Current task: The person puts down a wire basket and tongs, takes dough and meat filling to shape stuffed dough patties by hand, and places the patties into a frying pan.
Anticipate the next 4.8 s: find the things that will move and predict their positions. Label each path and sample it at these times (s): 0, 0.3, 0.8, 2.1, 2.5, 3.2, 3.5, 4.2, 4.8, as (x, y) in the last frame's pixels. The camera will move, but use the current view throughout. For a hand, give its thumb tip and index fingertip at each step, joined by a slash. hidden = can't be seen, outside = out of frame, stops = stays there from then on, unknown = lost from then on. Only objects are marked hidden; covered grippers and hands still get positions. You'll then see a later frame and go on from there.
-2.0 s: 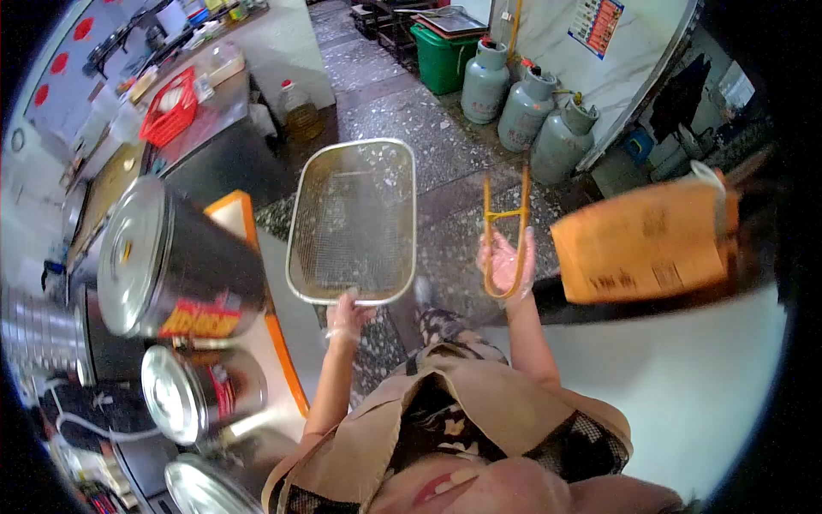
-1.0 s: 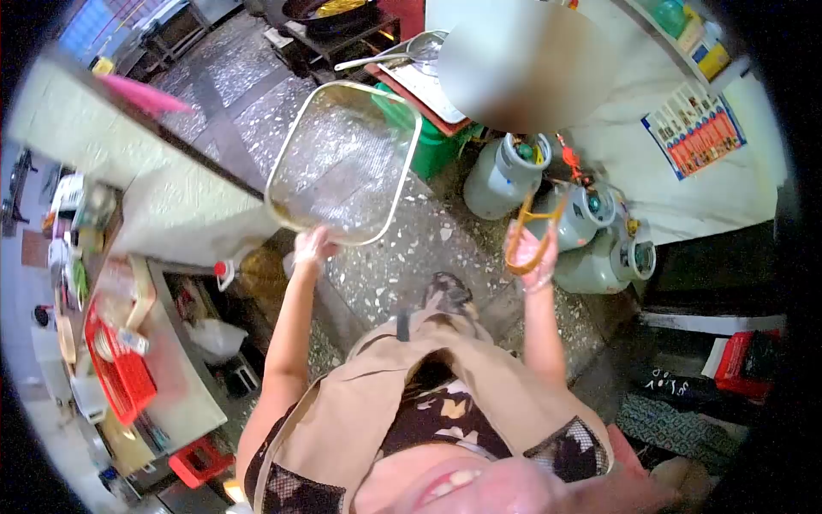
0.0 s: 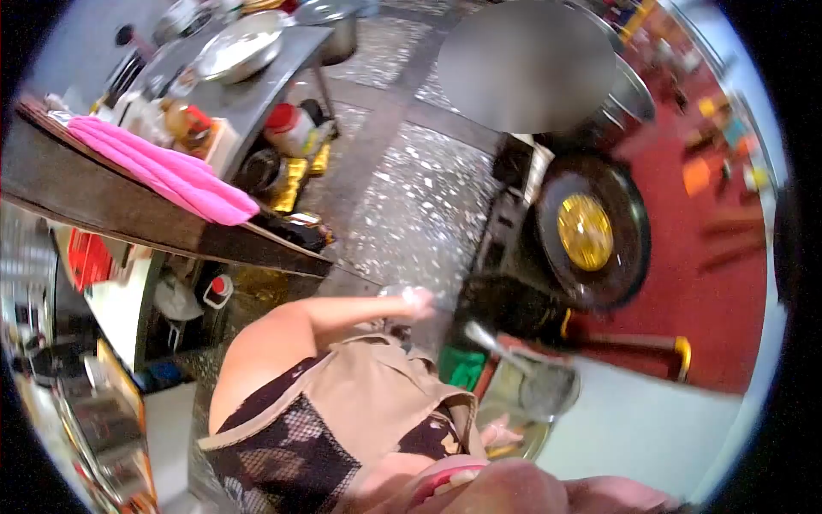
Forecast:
bamboo tongs: (502, 450) hidden hidden hidden (450, 367) stops
white dough patty: hidden hidden hidden hidden (275, 68) (244, 27) (236, 14) (241, 5) hidden
left hand: (441, 315)/(435, 300) (465, 142)/(451, 118) (331, 8)/(322, 16) (265, 12)/(258, 11) (261, 21)/(256, 23) (236, 32)/(236, 33) (239, 14)/(231, 21) outside/(229, 1) outside
right hand: (508, 413)/(529, 431) (441, 177)/(449, 174) (349, 17)/(356, 19) (284, 44)/(281, 55) (288, 56)/(289, 65) (232, 27)/(242, 30) (218, 10)/(222, 20) (231, 16)/(233, 19) (234, 0)/(233, 4)

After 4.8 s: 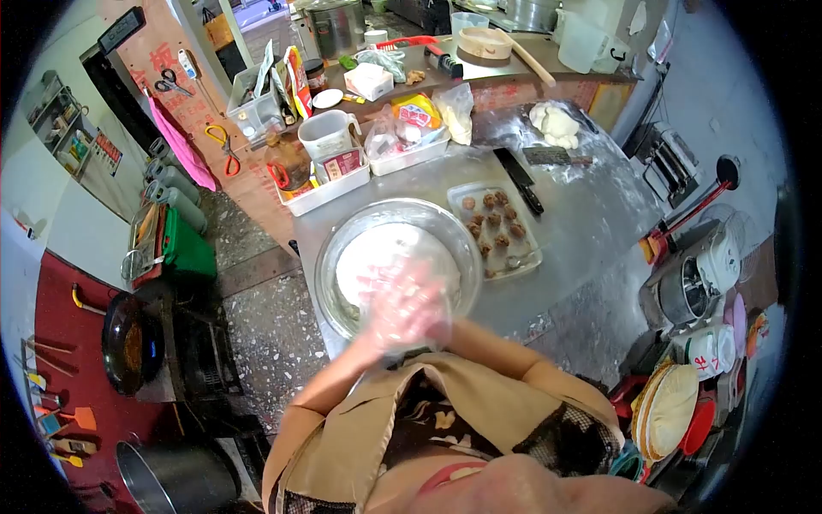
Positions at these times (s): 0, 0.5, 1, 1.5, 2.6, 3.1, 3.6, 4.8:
white dough patty: hidden hidden (409, 256) (364, 274) (371, 272) (362, 269) (386, 280) (395, 293)
brown meat filling ball: (489, 272) (489, 272) (489, 272) (489, 272) (399, 240) (373, 265) (394, 271) (396, 299)
left hand: (432, 311)/(438, 285) (420, 301)/(428, 274) (357, 257)/(350, 221) (373, 282)/(360, 250) (378, 262)/(369, 246) (333, 271)/(353, 249) (403, 300)/(369, 244) (418, 313)/(384, 256)
right hand: (405, 281)/(379, 270) (417, 266)/(393, 256) (422, 232)/(390, 227) (507, 243)/(515, 225) (388, 257)/(395, 230) (382, 254)/(370, 240) (383, 272)/(382, 253) (404, 280)/(389, 277)

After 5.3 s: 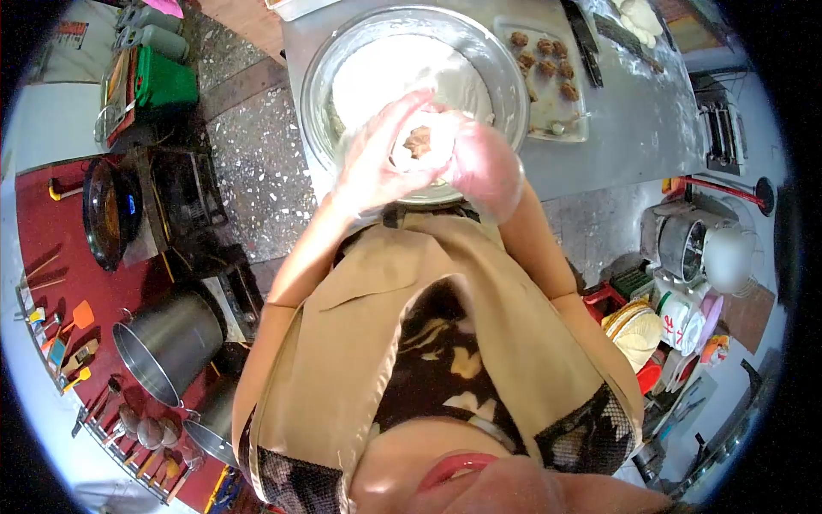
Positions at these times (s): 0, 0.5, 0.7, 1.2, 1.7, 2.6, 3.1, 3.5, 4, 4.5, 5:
white dough patty: (421, 143) (424, 141) (443, 137) (449, 137) (434, 137) (458, 114) (477, 102) (382, 102) (171, 232) (110, 297) (95, 246)
brown meat filling ball: (419, 141) (417, 140) (440, 136) hidden hidden hidden hidden hidden hidden hidden hidden
left hand: (440, 178)/(427, 89) (446, 154)/(439, 104) (464, 150)/(430, 74) (476, 164)/(444, 92) (479, 161)/(438, 93) (463, 134)/(463, 113) (434, 170)/(422, 136) (358, 99)/(337, 70) (125, 265)/(103, 238) (101, 310)/(91, 294) (80, 254)/(83, 250)
right hand: (424, 143)/(405, 123) (427, 145)/(418, 118) (451, 145)/(439, 125) (482, 111)/(446, 98) (497, 126)/(435, 82) (482, 95)/(448, 80) (506, 66)/(471, 46) (386, 71)/(359, 60) (115, 253)/(106, 243) (99, 306)/(86, 291) (92, 249)/(95, 249)

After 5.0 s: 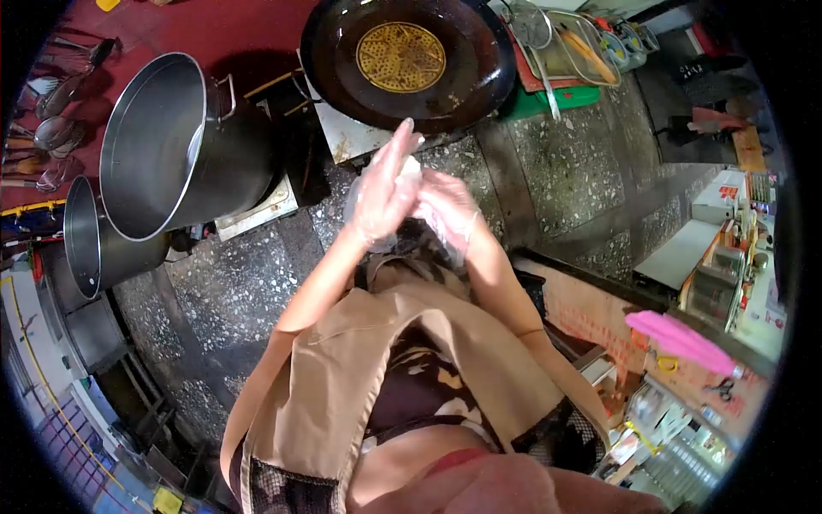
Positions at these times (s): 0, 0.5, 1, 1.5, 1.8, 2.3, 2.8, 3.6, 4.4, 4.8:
white dough patty: (408, 171) (422, 64) (420, 77) stops
left hand: (416, 177)/(403, 126) (287, 171)/(261, 161) (273, 252)/(256, 239) (369, 380)/(373, 354) (425, 436)/(434, 414) (496, 463)/(508, 455) (496, 458)/(506, 446) (480, 504)/(502, 501) (485, 511)/(495, 511) outside
right hand: (410, 182)/(402, 176) (415, 64)/(435, 45) (411, 38)/(432, 48) (574, 462)/(580, 450) (506, 458)/(523, 457) (495, 469)/(508, 464) (479, 450)/(489, 441) (506, 498)/(504, 489) (489, 511)/(503, 508) (501, 513)/outside

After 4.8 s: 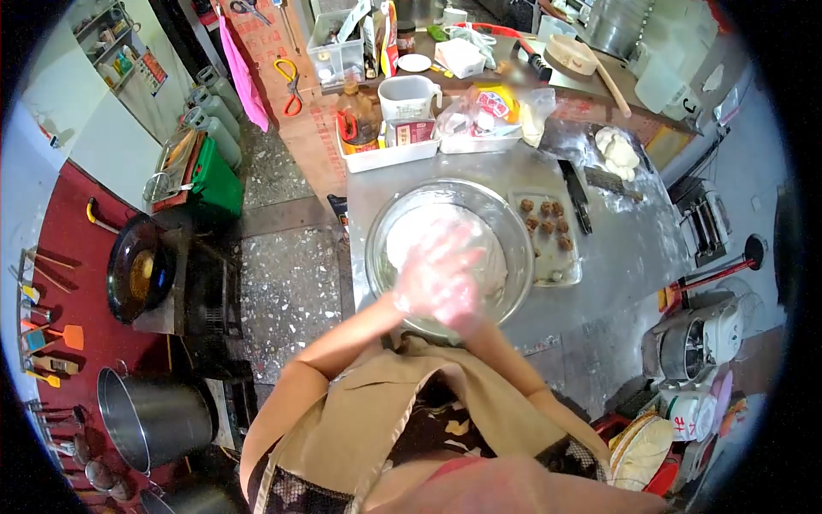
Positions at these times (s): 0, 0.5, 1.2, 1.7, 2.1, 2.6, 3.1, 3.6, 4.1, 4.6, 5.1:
white dough patty: hidden hidden (425, 264) (442, 249) (430, 253) (418, 265) (423, 274) (435, 289) (428, 279) (407, 278) (417, 280)
brown meat filling ball: hidden hidden hidden (536, 257) (539, 221) (425, 266) (430, 274) (442, 289) (434, 279) (409, 280) (420, 278)
left hand: (459, 283)/(473, 254) (466, 280)/(486, 254) (422, 266)/(436, 243) (437, 238)/(440, 233) (437, 251)/(432, 230) (382, 248)/(412, 231) (432, 305)/(405, 228) (436, 326)/(413, 234) (448, 329)/(393, 231) (434, 298)/(395, 242) (440, 299)/(416, 248)
right hand: (456, 249)/(439, 237) (444, 258)/(434, 241) (531, 258)/(535, 247) (531, 257)/(527, 252) (545, 224)/(544, 209) (415, 270)/(425, 245) (434, 264)/(426, 249) (457, 271)/(431, 274) (458, 271)/(431, 266) (440, 277)/(418, 265) (447, 262)/(415, 259)

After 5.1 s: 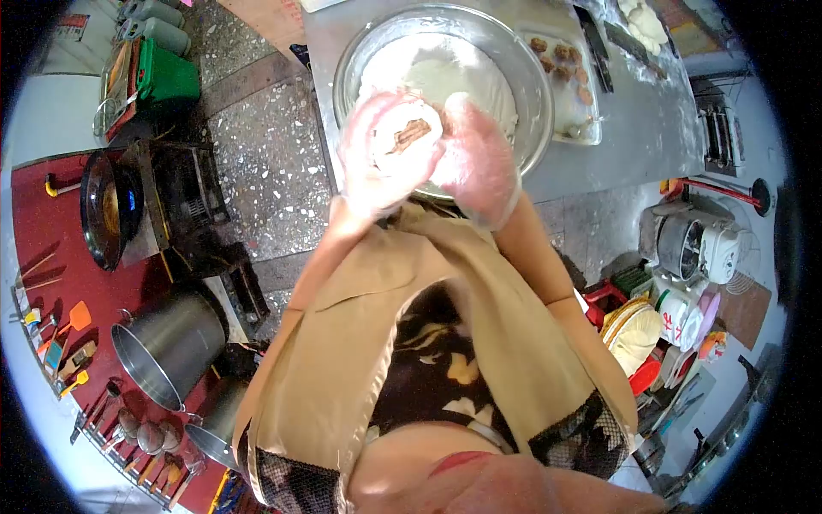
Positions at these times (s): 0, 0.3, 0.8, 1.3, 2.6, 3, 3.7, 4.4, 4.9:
white dough patty: (406, 136) (424, 150) (442, 149) (445, 153) (471, 113) (474, 113) (513, 102) hidden hidden
left hand: (441, 160)/(402, 89) (438, 204)/(427, 88) (444, 170)/(446, 79) (455, 165)/(451, 78) (495, 134)/(455, 47) (452, 149)/(479, 115) (445, 115)/(445, 99) (328, 183)/(329, 127) (130, 301)/(114, 275)
right hand: (454, 109)/(401, 105) (417, 159)/(400, 144) (428, 137)/(416, 114) (441, 151)/(420, 132) (492, 83)/(462, 58) (496, 83)/(454, 67) (541, 81)/(514, 54) (292, 177)/(285, 120) (137, 251)/(128, 254)

